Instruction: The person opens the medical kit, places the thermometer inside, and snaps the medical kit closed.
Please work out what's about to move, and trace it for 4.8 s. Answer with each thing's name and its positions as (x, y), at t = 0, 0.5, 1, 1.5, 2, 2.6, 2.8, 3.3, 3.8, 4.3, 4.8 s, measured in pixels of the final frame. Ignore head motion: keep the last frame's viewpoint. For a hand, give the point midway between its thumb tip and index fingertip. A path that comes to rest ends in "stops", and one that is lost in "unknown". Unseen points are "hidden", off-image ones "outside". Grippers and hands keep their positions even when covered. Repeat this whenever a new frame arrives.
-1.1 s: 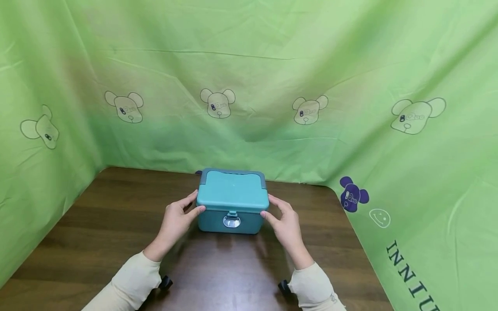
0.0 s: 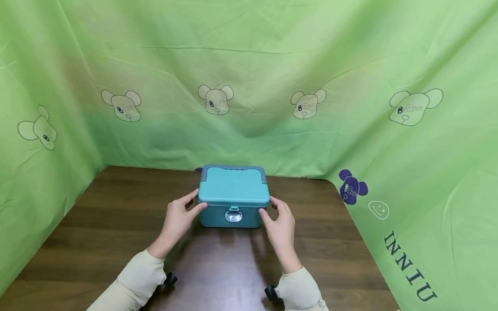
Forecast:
right hand: (278, 203) (275, 212) (252, 218) (245, 216) (246, 217) (245, 210) stops

